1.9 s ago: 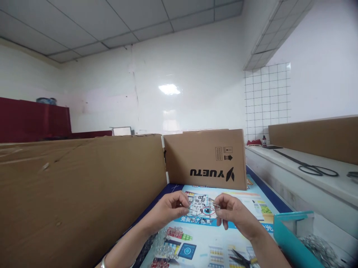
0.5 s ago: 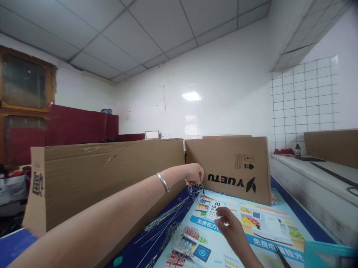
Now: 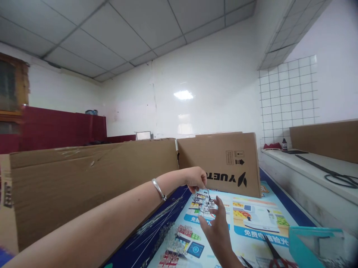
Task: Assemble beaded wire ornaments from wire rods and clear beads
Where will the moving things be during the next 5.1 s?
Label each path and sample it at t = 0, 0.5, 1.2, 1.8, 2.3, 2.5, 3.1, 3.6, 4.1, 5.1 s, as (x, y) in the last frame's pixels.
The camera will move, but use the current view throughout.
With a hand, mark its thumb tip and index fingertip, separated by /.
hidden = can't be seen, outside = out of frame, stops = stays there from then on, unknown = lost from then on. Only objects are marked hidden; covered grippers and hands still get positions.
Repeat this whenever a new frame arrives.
beaded wire ornament: (205, 202) (205, 202) (202, 202) (199, 206) (213, 224) (214, 231) (212, 231) (211, 231) (211, 231) (208, 230)
left hand: (205, 190)/(205, 188) (203, 191)/(203, 188) (194, 191)/(192, 189) (190, 199)/(188, 197) (205, 216)/(205, 218) (205, 220)/(206, 222) (201, 226)/(202, 225) (199, 227)/(201, 226) (202, 225)/(203, 225) (199, 221)/(201, 220)
right hand: (203, 217)/(216, 198) (208, 213)/(212, 204) (209, 213)/(211, 209) (213, 217)/(211, 211) (228, 231)/(222, 224) (230, 235)/(223, 228) (227, 236)/(221, 229) (226, 236)/(221, 230) (226, 237)/(222, 230) (222, 236)/(217, 228)

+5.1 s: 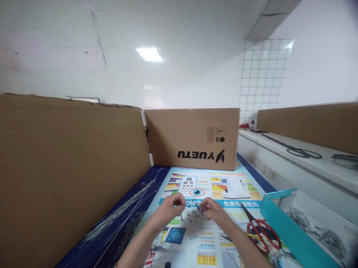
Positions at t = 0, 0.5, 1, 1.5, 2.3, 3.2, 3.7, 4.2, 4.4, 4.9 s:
left hand: (183, 207)/(185, 206) (184, 209)/(187, 207) (184, 209)/(186, 207) (185, 209)/(185, 207) (181, 209)/(181, 207) (179, 213)/(181, 212) (175, 218)/(180, 216) (174, 218)/(182, 218) (173, 219)/(181, 221) (176, 218)/(184, 220)
right hand: (208, 215)/(202, 208) (205, 207)/(200, 203) (207, 202)/(201, 202) (210, 198)/(199, 204) (206, 209)/(203, 202) (207, 220)/(199, 205) (207, 221)/(199, 205) (209, 219)/(200, 202) stops

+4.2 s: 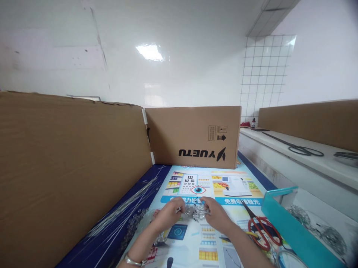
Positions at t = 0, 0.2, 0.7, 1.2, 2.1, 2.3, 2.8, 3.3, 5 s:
beaded wire ornament: (195, 211) (195, 212) (198, 212) (198, 214) (197, 213) (197, 213) (197, 212) (195, 213) (192, 174)
left hand: (176, 214)/(184, 215) (175, 215)/(183, 218) (178, 214)/(185, 216) (180, 213)/(187, 215) (180, 213)/(186, 215) (181, 212)/(187, 215) (179, 210)/(186, 213) (180, 210)/(185, 210) (188, 171)/(188, 169)
right hand: (210, 216)/(201, 200) (210, 217)/(200, 200) (212, 216)/(202, 199) (212, 211)/(204, 199) (209, 208)/(204, 200) (209, 208)/(204, 200) (209, 207)/(205, 199) (204, 224)/(201, 196) (207, 216)/(202, 216)

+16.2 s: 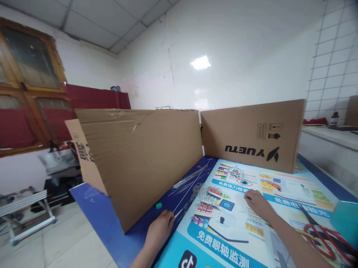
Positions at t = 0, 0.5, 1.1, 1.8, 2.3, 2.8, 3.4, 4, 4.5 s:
left hand: (173, 218)/(173, 221) (174, 216)/(175, 219) (177, 216)/(178, 217) (175, 216)/(176, 218) (172, 216)/(175, 218) (188, 183)/(187, 182) stops

